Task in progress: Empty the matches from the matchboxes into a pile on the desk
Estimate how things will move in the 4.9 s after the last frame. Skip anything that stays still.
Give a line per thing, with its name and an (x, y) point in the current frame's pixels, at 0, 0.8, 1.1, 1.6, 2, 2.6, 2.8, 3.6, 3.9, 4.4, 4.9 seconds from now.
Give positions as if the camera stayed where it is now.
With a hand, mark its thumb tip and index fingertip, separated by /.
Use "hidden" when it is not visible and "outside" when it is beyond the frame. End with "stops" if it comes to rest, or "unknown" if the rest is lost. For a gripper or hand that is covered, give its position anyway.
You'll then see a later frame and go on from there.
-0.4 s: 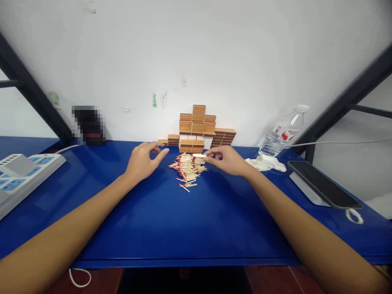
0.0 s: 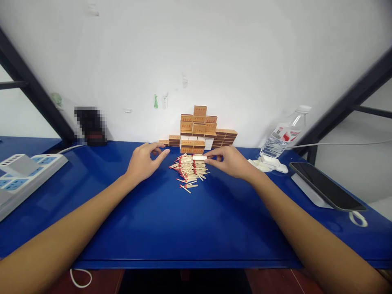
white matchbox tray: (200, 158) (229, 143) (243, 163) hidden hidden hidden (240, 166) (240, 166) (240, 166) hidden hidden
orange matchbox sleeve: (175, 137) (175, 137) (175, 137) (175, 137) (174, 138) (170, 140) (184, 152) (233, 130) (222, 128) stops
white matchbox tray: hidden hidden hidden hidden hidden hidden (170, 155) (174, 153) (177, 157) (182, 161) (191, 161)
left hand: (169, 152)/(166, 149) (169, 152)/(166, 149) (169, 152)/(167, 150) (168, 152)/(166, 146) (174, 144)/(170, 138) (171, 145)/(167, 136) (182, 160)/(179, 147) (177, 161)/(172, 147) (179, 165)/(176, 148) (183, 171)/(181, 153) (186, 172)/(184, 152)
right hand: (205, 160)/(204, 161) (236, 142)/(236, 148) (247, 158)/(247, 162) (229, 153)/(230, 156) (227, 149)/(229, 154) (214, 143)/(212, 148) (194, 153)/(188, 156) (234, 131)/(238, 134) (225, 127)/(229, 131) (210, 138)/(211, 146) (194, 155)/(195, 161)

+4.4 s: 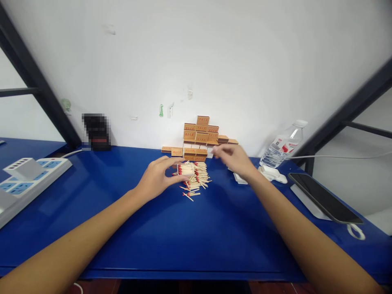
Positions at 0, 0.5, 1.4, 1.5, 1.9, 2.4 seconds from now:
white matchbox tray: (186, 169) (195, 169) (200, 159) (200, 159) (211, 175) (224, 194)
left hand: (187, 179)/(186, 161) (190, 180)/(189, 161) (182, 170)/(177, 156) (181, 170)/(177, 155) (180, 168)/(176, 155) (177, 165)/(175, 155)
right hand: (214, 147)/(214, 155) (198, 163)/(199, 169) (204, 161)/(206, 162) (204, 160)/(206, 161) (218, 151)/(219, 155) (222, 202)/(227, 190)

